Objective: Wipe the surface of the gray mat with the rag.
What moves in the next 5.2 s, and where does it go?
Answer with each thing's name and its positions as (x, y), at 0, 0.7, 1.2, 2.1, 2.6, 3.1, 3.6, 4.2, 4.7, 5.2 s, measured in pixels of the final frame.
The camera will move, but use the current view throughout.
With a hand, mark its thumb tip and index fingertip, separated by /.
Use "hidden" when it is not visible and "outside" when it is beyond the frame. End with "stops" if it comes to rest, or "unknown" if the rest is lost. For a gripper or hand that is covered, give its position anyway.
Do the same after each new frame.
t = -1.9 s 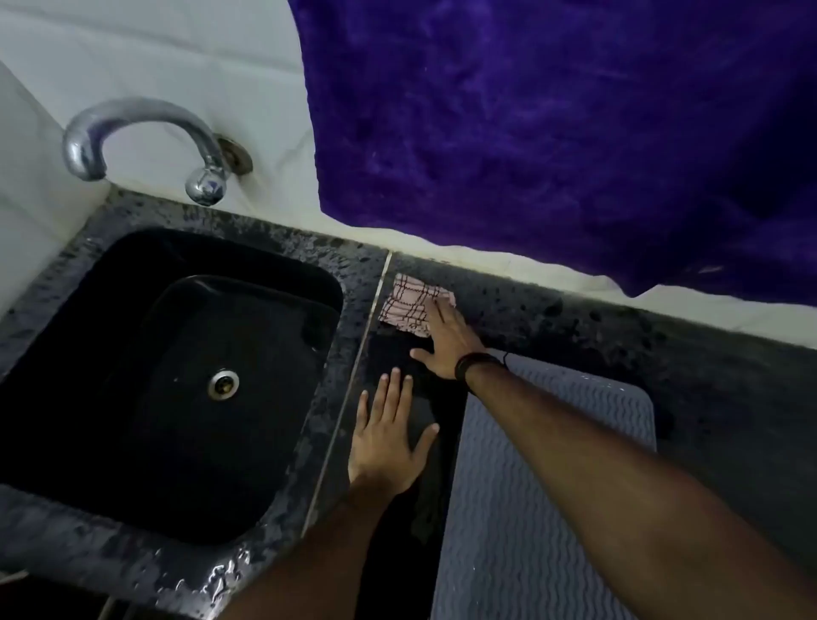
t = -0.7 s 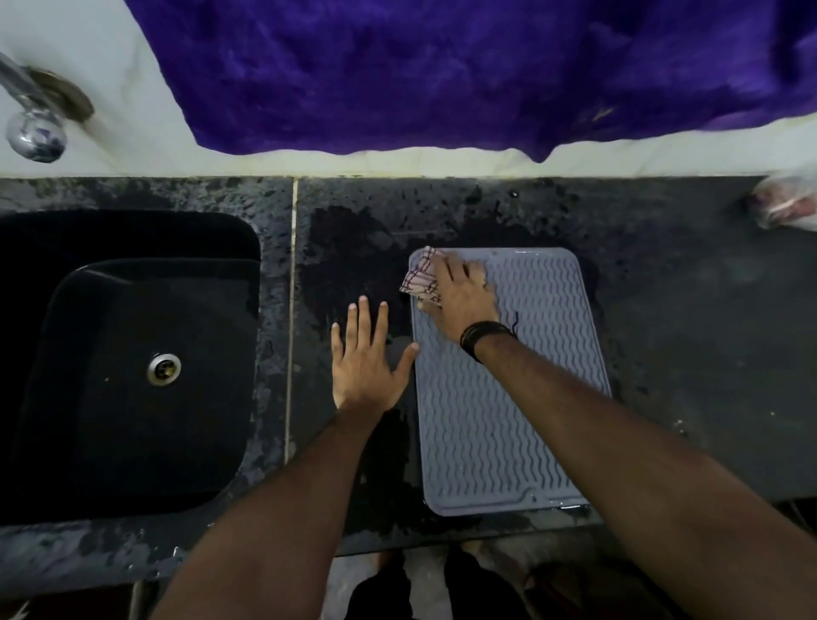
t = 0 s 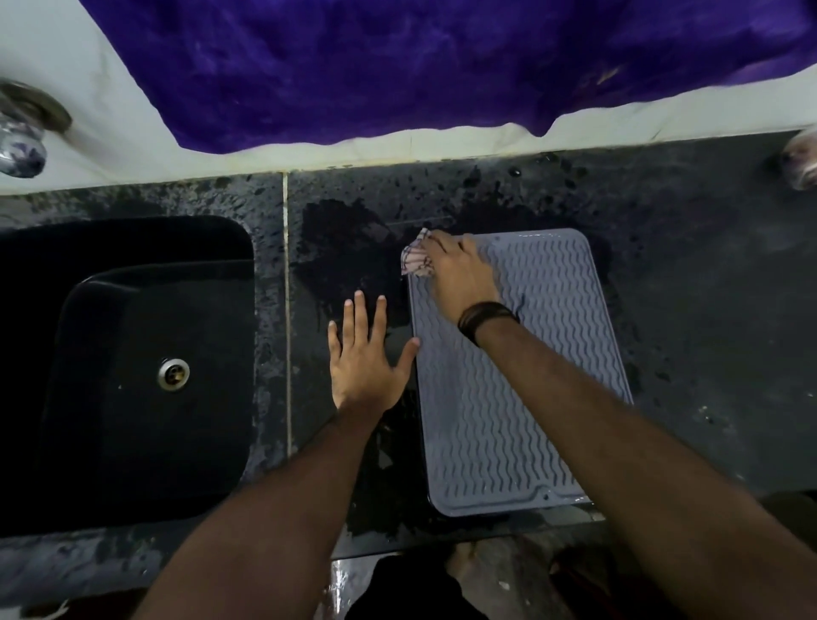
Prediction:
pink checkered rag: (420, 254) (427, 278) (433, 320) (430, 302) (430, 309) (422, 283) (440, 364) (447, 416) (428, 395) (439, 468)
right hand: (447, 279)/(427, 241) (455, 298)/(435, 260) (454, 345)/(435, 308) (455, 322)/(438, 283) (452, 335)/(432, 295) (443, 296)/(428, 263) (465, 393)/(447, 349) (471, 451)/(451, 405) (451, 425)/(435, 385) (470, 499)/(450, 453)

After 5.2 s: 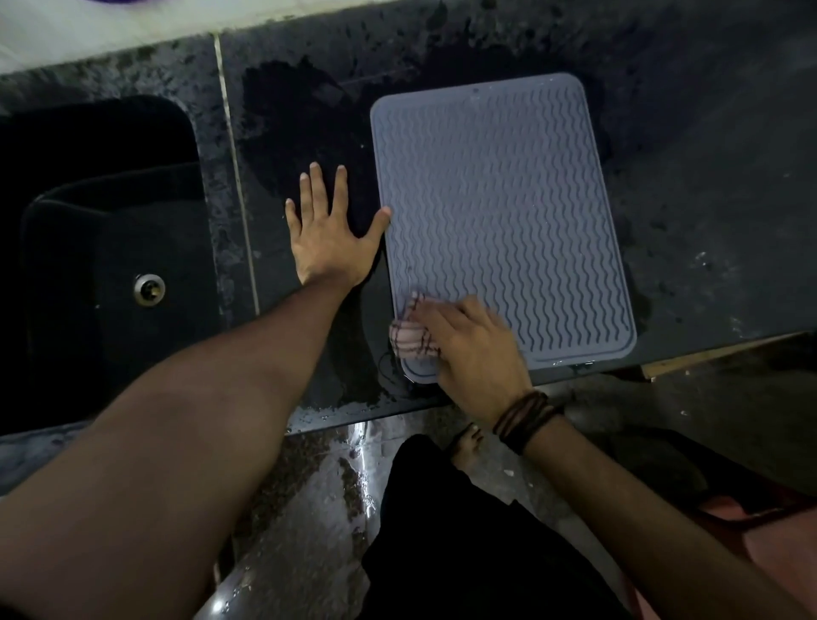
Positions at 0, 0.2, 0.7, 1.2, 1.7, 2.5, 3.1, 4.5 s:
pink checkered rag: (412, 331) (396, 292) (430, 345) (413, 296) (408, 293) (387, 305) (404, 356) (426, 368)
right hand: (446, 358)/(423, 315) (420, 320)/(405, 271) (440, 365)/(433, 325) (433, 320)/(423, 273) (432, 313)/(414, 277) (416, 319)/(397, 290) (432, 372)/(415, 341) (456, 382)/(434, 351)

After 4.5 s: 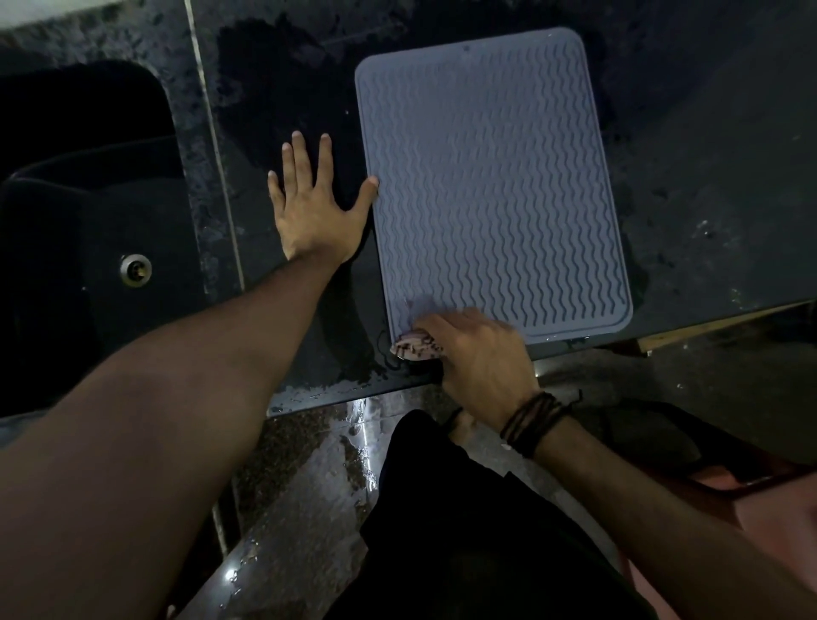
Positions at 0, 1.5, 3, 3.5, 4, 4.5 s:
pink checkered rag: (416, 345) (439, 346) (450, 340) (430, 263) (412, 211) (434, 290)
right hand: (448, 358)/(425, 327) (477, 361)/(445, 330) (483, 356)/(458, 327) (453, 284)/(439, 246) (437, 232)/(422, 196) (466, 312)/(441, 278)

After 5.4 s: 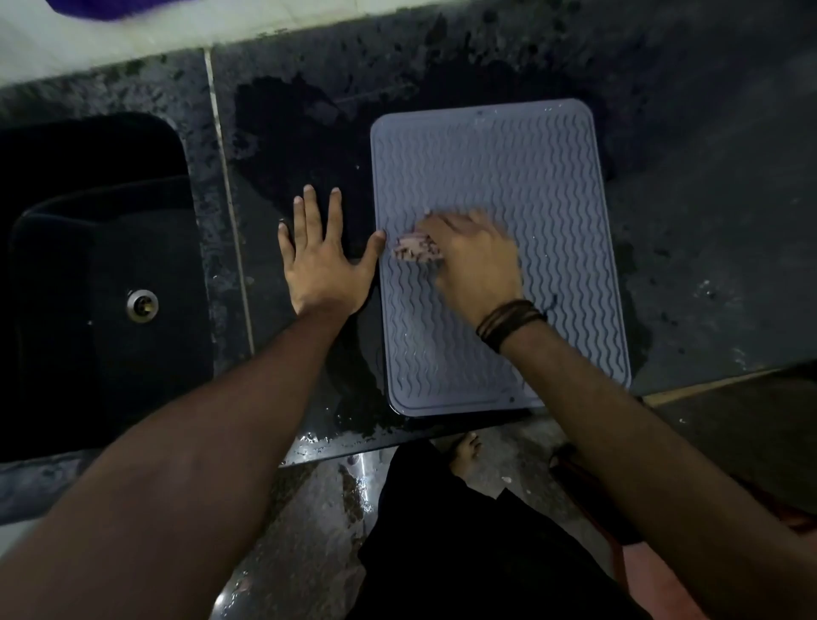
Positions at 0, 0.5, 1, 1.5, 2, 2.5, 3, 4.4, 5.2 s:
pink checkered rag: (419, 247) (411, 204) (405, 191) (397, 179) (399, 225) (383, 224) (365, 154) (359, 137) (415, 125)
left hand: (377, 232)/(329, 191) (376, 233)/(329, 192) (373, 236)/(329, 192) (375, 237)/(330, 192) (374, 236)/(330, 192) (374, 239)/(329, 192) (373, 237)/(329, 193) (374, 236)/(331, 193) (373, 238)/(368, 201)
right hand: (444, 264)/(429, 228) (443, 227)/(422, 186) (436, 200)/(414, 170) (422, 195)/(408, 163) (427, 238)/(410, 205) (405, 250)/(391, 215) (394, 169)/(377, 139) (391, 148)/(374, 120) (441, 143)/(431, 113)

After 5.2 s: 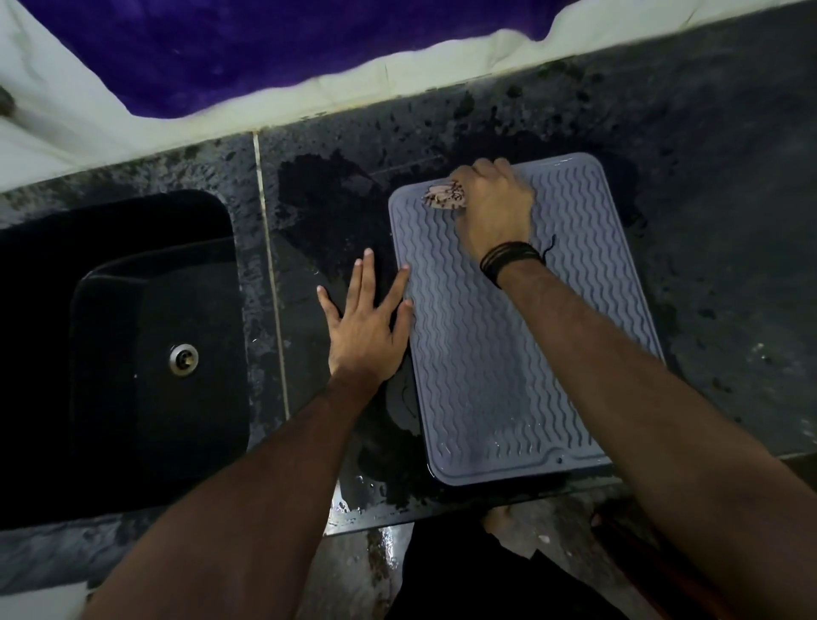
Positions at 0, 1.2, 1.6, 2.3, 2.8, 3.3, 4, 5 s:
pink checkered rag: (446, 196) (451, 182) (409, 196) (451, 317) (428, 284) (459, 387) (479, 431) (453, 385)
left hand: (405, 302)/(401, 266) (403, 302)/(396, 265) (403, 302)/(395, 265) (403, 301)/(394, 264) (403, 302)/(392, 267) (412, 302)/(396, 264) (420, 309)/(410, 271) (434, 321)/(409, 269)
right hand: (471, 211)/(461, 184) (485, 192)/(470, 170) (444, 201)/(429, 181) (477, 343)/(455, 307) (451, 301)/(436, 270) (491, 405)/(467, 371) (510, 459)/(477, 420) (475, 419)/(454, 375)

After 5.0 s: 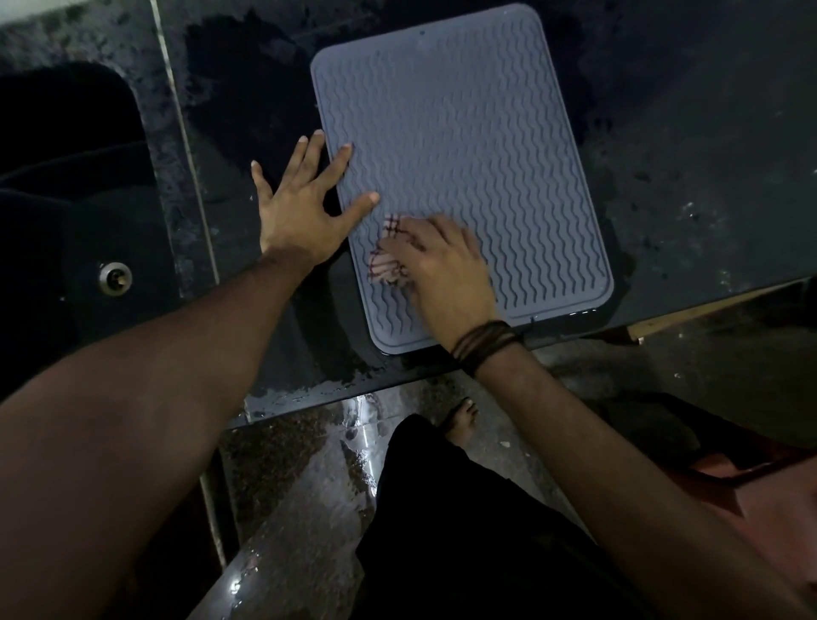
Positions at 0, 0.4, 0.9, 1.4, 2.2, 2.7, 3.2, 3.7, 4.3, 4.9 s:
pink checkered rag: (391, 256) (432, 317) (390, 271) (425, 273) (428, 237) (447, 310) (410, 297) (409, 214) (442, 245) (468, 297)
right hand: (415, 288)/(392, 245) (464, 333)/(430, 312) (414, 295)/(392, 263) (454, 293)/(428, 260) (456, 256)/(430, 223) (467, 327)/(436, 309) (423, 327)/(395, 307) (431, 239)/(405, 214) (449, 255)/(439, 247) (486, 330)/(455, 308)

